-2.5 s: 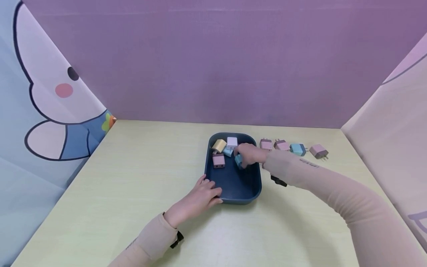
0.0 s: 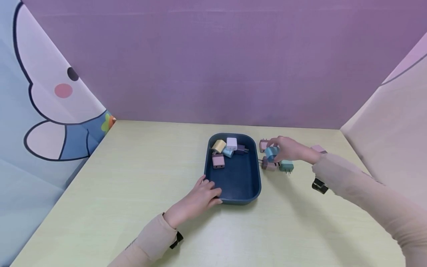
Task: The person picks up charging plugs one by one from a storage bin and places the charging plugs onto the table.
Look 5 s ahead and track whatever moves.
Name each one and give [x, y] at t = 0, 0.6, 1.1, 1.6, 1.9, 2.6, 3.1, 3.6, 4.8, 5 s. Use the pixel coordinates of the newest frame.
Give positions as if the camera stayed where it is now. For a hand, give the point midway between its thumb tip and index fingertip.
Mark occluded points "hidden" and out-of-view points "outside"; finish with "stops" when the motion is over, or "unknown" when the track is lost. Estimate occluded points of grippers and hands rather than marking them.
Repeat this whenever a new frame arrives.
blue charging plug: [272, 154] [286, 153] [297, 156] [300, 160] [300, 162] [300, 164] stops
right hand: [270, 154] [284, 153] [295, 156] [299, 159] [299, 161] [298, 164] [297, 165] [296, 166] [285, 150] [279, 149]

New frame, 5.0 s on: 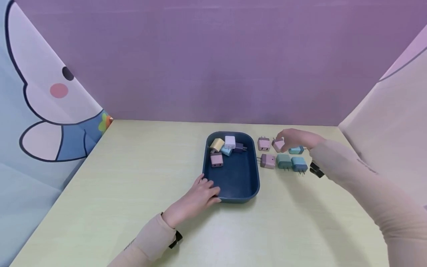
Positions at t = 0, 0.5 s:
right hand: [277, 147] [259, 141]

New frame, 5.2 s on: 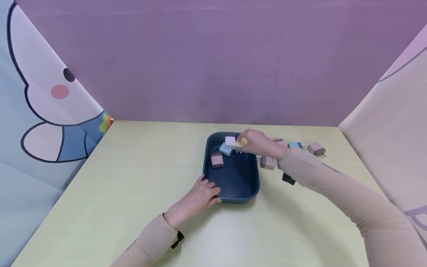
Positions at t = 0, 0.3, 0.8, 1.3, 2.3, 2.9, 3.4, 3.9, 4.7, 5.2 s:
yellow charging plug: [242, 143] [252, 143] [270, 143] [288, 145] [313, 154] [318, 160] [319, 162] stops
right hand: [239, 145] [249, 145] [267, 145] [286, 146] [310, 153] [316, 159] [317, 161] stops

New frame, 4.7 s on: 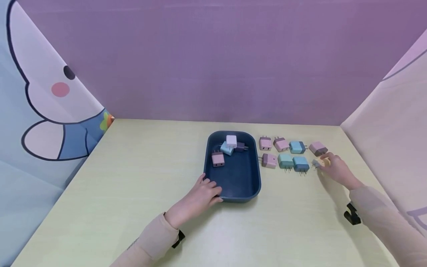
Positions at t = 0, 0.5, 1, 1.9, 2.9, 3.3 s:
right hand: [320, 162] [320, 163] [314, 158] [279, 147] [241, 147] [228, 149]

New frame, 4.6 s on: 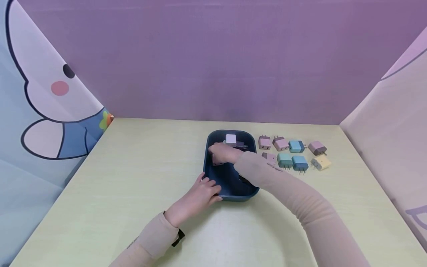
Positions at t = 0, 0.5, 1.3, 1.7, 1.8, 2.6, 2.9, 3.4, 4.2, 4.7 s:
pink charging plug: [217, 161] [217, 161] [220, 158] [223, 157] [225, 157] [235, 155] [240, 154] [252, 154] [265, 160] [267, 168]
right hand: [210, 158] [211, 159] [214, 156] [217, 156] [219, 156] [229, 153] [234, 151] [247, 152] [263, 160] [266, 169]

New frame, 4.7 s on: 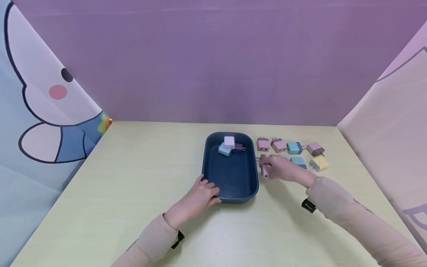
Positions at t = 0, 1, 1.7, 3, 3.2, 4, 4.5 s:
right hand: [265, 171] [264, 177] [264, 178] [259, 157] [254, 152] [234, 141] unknown

